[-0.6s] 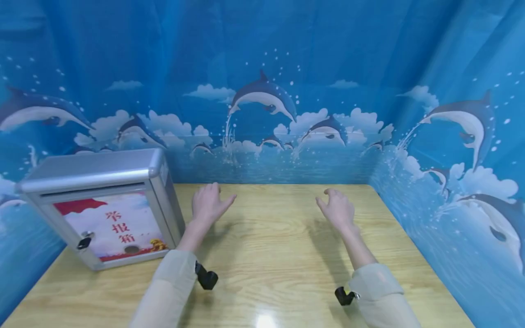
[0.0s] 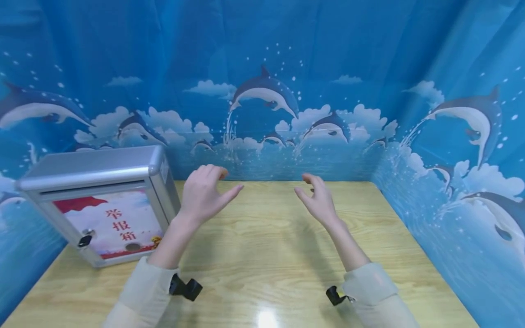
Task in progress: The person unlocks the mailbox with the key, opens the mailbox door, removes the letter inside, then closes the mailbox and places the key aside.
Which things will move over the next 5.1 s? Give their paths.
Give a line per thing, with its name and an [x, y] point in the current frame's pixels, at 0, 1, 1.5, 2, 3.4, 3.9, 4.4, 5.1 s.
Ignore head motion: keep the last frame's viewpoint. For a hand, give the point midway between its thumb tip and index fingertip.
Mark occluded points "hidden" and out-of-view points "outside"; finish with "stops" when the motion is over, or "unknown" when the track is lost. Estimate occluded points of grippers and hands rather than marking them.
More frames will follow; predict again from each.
left hand: [233, 182] [65, 148] [15, 178] [54, 196] unknown
right hand: [298, 182] [224, 192] [196, 190] [179, 195] [159, 198] [159, 198] [160, 197] [161, 190]

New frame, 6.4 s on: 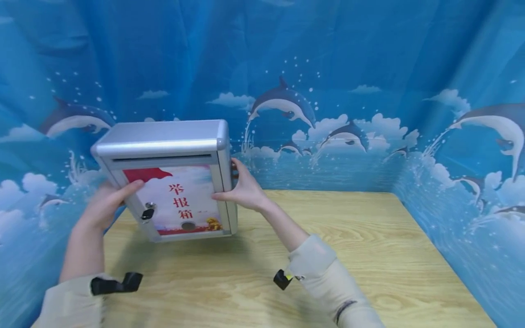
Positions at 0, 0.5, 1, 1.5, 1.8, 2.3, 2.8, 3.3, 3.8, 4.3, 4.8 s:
silver metal mailbox: [170, 180] [197, 178] [226, 179] [254, 184] [269, 186] [291, 194] [300, 200] stops
black-headed keys: [148, 213] [173, 209] [200, 209] [225, 212] [240, 213] [261, 219] [271, 224] [276, 222] stops
left hand: [140, 170] [168, 166] [196, 168] [223, 171] [237, 173] [257, 181] [266, 188] [270, 188] [269, 186] [269, 186] [261, 169]
right hand: [220, 176] [246, 175] [270, 178] [294, 185] [309, 190] [325, 195] [331, 201] [331, 201] [332, 198] [332, 199] [337, 204]

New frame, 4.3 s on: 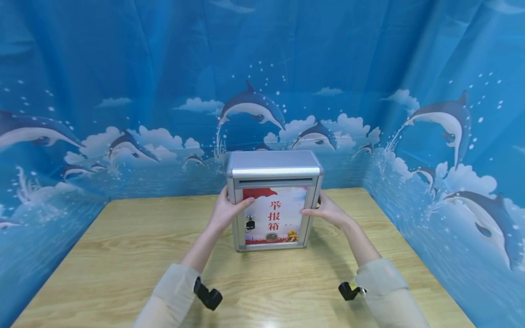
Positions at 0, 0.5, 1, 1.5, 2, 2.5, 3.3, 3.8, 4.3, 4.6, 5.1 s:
left hand: [242, 189] [232, 172] [243, 168] [253, 171] stops
right hand: [304, 197] [309, 202] [312, 221] [278, 238] [252, 229] stops

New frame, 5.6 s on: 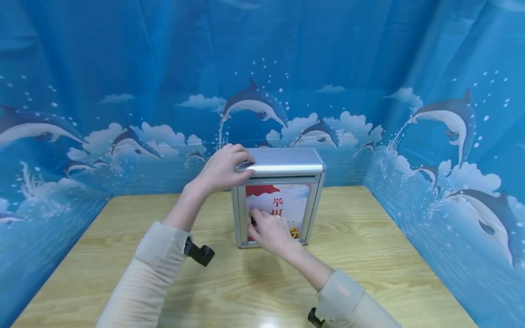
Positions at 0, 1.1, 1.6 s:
black-headed keys: [253, 221] [262, 236] [274, 249]
right hand: [249, 221] [256, 240] [272, 252]

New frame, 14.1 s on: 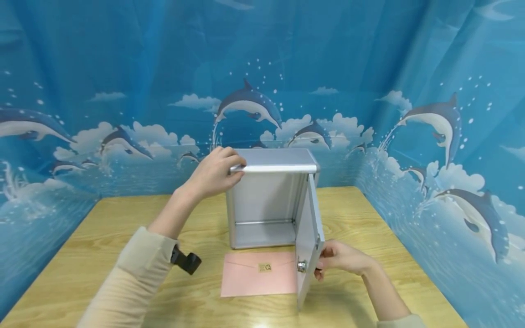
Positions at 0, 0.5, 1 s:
black-headed keys: [317, 268] [300, 267] [285, 261]
right hand: [313, 267] [297, 266] [284, 263]

